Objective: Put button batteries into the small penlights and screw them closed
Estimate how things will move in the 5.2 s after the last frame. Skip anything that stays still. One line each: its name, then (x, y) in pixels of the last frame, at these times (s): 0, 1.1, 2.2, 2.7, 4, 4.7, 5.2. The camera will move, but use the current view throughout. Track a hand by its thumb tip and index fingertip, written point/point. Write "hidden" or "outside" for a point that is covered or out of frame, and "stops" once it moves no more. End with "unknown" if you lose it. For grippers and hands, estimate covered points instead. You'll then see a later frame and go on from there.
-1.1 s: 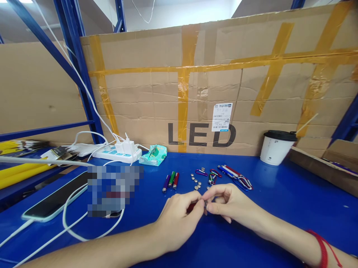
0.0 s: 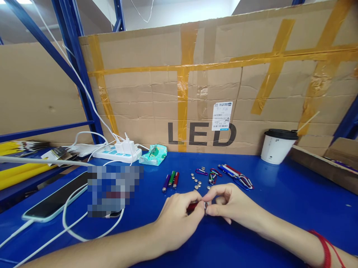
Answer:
red penlight barrel: (194, 207) (193, 206) (195, 196) (198, 201) (196, 197) (200, 205) (198, 202)
silver button battery: (205, 205) (205, 204) (203, 192) (206, 198) (208, 195) (207, 203) hidden
left hand: (201, 202)/(202, 215) (201, 201)/(198, 215) (201, 194)/(206, 201) (201, 201)/(204, 206) (203, 196)/(209, 195) (202, 206)/(211, 217) (204, 202)/(211, 213)
right hand: (201, 213)/(203, 205) (202, 215)/(203, 203) (205, 192)/(205, 194) (205, 196)/(211, 200) (212, 195)/(208, 194) (205, 201)/(211, 208) (202, 197)/(212, 203)

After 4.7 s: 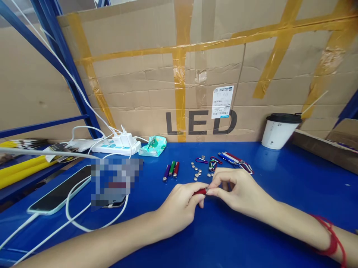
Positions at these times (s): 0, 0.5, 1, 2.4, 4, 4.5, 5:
red penlight barrel: (200, 192) (197, 189) (194, 178) (234, 193) (230, 193) (228, 192) (219, 180)
left hand: (202, 192)/(211, 202) (204, 189)/(211, 199) (198, 170)/(199, 171) unknown
right hand: (205, 188)/(211, 194) (202, 184)/(212, 190) (222, 172)/(223, 170) (219, 200)/(214, 199) (218, 204)/(213, 201) (216, 201)/(212, 199) (208, 186)/(206, 183)

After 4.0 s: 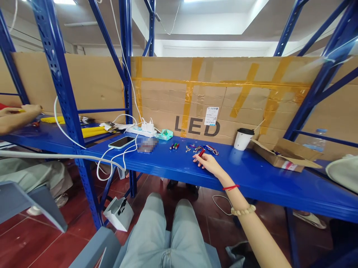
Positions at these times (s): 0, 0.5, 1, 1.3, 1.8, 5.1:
red penlight barrel: (201, 153) (200, 153) (198, 151) (194, 147) (193, 146) hidden
right hand: (194, 156)/(193, 158) (194, 155)/(193, 157) (192, 151)/(192, 152) (189, 146)/(189, 147) (192, 144)/(194, 144) unknown

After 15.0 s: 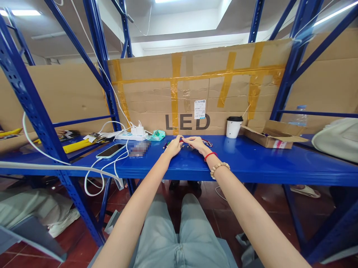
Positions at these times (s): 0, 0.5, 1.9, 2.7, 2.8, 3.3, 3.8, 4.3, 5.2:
red penlight barrel: (181, 141) (181, 141) (182, 141) (181, 143) (181, 144) (182, 144) (182, 143) (180, 143) (176, 147)

